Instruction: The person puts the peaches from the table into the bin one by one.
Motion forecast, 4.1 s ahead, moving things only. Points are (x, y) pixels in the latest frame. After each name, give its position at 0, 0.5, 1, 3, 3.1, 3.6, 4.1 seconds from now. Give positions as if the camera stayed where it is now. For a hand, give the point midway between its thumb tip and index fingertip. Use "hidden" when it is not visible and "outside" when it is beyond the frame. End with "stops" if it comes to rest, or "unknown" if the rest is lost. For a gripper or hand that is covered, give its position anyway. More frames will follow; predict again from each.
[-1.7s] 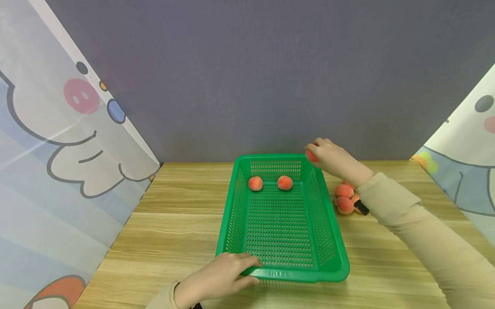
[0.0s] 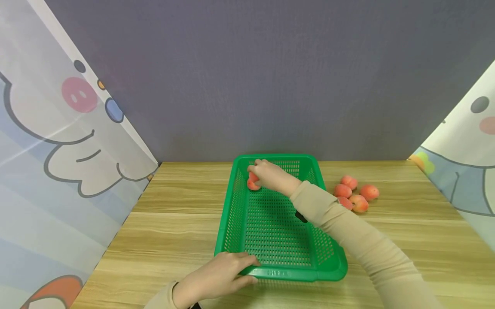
red-orange peach: (254, 175) (252, 183) (251, 189) hidden hidden hidden hidden
right hand: (251, 181) (247, 187) (248, 194) unknown

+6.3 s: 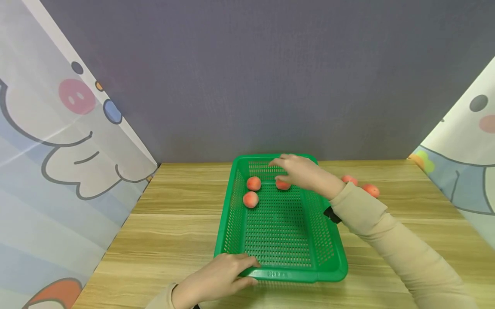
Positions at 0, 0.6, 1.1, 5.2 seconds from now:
right hand: (273, 175) (297, 167) (320, 165) unknown

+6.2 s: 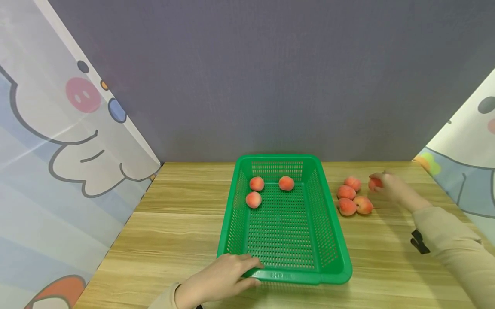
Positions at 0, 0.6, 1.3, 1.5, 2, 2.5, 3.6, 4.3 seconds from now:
red-orange peach: (376, 184) (370, 175) (348, 170) (341, 170) (326, 170) (309, 168) (267, 177) (254, 191)
right hand: (378, 184) (372, 175) (347, 174) (341, 174) (321, 173) (308, 175) (263, 184) (248, 195)

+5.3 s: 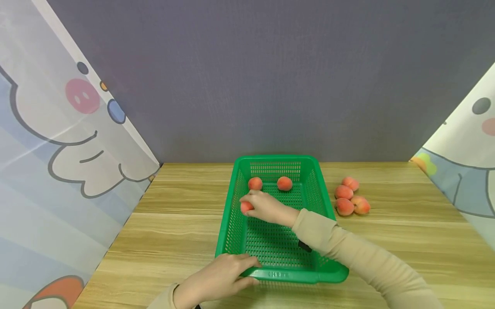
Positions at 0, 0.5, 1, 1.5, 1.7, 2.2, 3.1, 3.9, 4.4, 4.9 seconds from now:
red-orange peach: (247, 207) (249, 211) (249, 215) (248, 219) stops
right hand: (241, 211) (242, 216) (242, 219) (242, 223) (242, 224) (241, 224) (240, 224) (239, 219) (238, 217) (239, 209)

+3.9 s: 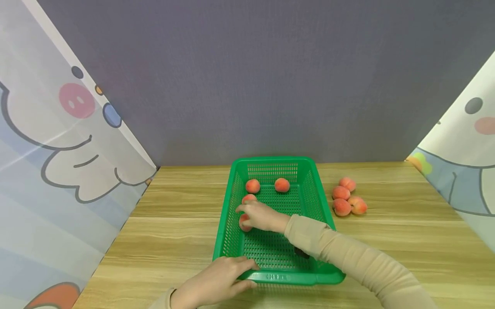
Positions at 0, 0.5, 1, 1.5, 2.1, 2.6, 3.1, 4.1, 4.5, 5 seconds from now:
right hand: (237, 222) (235, 220) (236, 211) (247, 197) (272, 183) (299, 173) (322, 172) (350, 182) (357, 189) (358, 197)

